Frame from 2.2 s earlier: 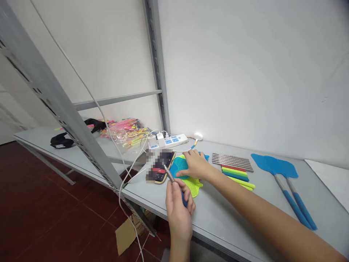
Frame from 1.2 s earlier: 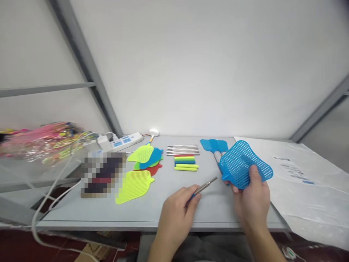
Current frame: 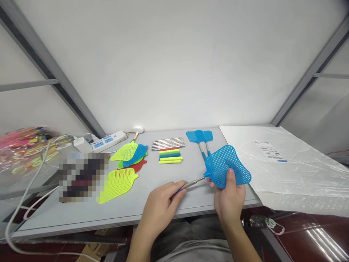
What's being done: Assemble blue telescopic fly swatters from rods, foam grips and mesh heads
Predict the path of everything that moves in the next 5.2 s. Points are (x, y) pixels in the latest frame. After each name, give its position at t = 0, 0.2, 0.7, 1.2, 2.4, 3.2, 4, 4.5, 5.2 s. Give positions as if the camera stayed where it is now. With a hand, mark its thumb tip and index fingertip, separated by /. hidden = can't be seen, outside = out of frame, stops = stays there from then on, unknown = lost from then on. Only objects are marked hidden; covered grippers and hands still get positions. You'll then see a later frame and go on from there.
blue mesh swatter head: (227, 167) (226, 167) (227, 166) (228, 167) (240, 170) (242, 168) (241, 181) (275, 166) (347, 167)
telescopic metal rod with blue grip: (181, 189) (181, 188) (181, 188) (184, 191) (188, 193) (195, 188) (199, 195) (194, 195) (208, 183)
left hand: (184, 191)/(189, 185) (183, 190)/(188, 184) (184, 191)/(188, 184) (185, 194)/(190, 194) (187, 197)/(190, 189) (193, 191)/(196, 185) (197, 199)/(194, 209) (189, 201)/(186, 208) (148, 193)/(149, 190)
right hand: (230, 168)/(225, 168) (230, 168)/(224, 167) (230, 169)/(224, 169) (233, 170)/(228, 171) (223, 175)/(219, 186) (223, 174)/(223, 191) (210, 185)/(208, 189) (228, 180)/(224, 180) (281, 168)/(275, 174)

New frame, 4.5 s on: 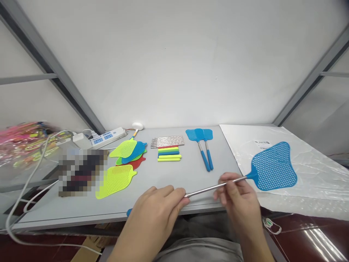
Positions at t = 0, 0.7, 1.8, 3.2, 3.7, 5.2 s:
blue mesh swatter head: (274, 167) outside (320, 184) hidden hidden (284, 181)
telescopic metal rod with blue grip: (191, 194) (205, 182) (192, 193) (209, 198) (200, 197) (179, 190)
left hand: (186, 200)/(182, 207) (144, 191)/(145, 188) (163, 191)/(177, 189) (129, 204)/(148, 205) (72, 207)/(95, 200) (99, 196)/(103, 190)
right hand: (226, 180)/(221, 180) (280, 170)/(274, 175) (227, 186)/(216, 190) (244, 188)/(234, 191) (238, 187)/(231, 189) (263, 175)/(252, 178)

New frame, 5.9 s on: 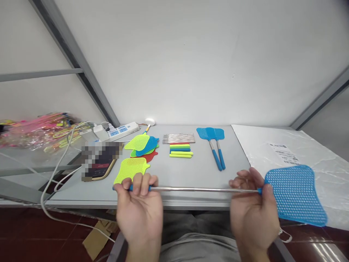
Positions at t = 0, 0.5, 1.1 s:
blue mesh swatter head: (294, 194) (250, 179) (273, 172)
telescopic metal rod with blue grip: (188, 189) (184, 188) (207, 196)
left hand: (114, 182)/(122, 188) (156, 182)/(166, 191) (171, 181)/(180, 190)
right hand: (272, 183)/(256, 170) (232, 175)/(217, 164) (247, 177)/(228, 168)

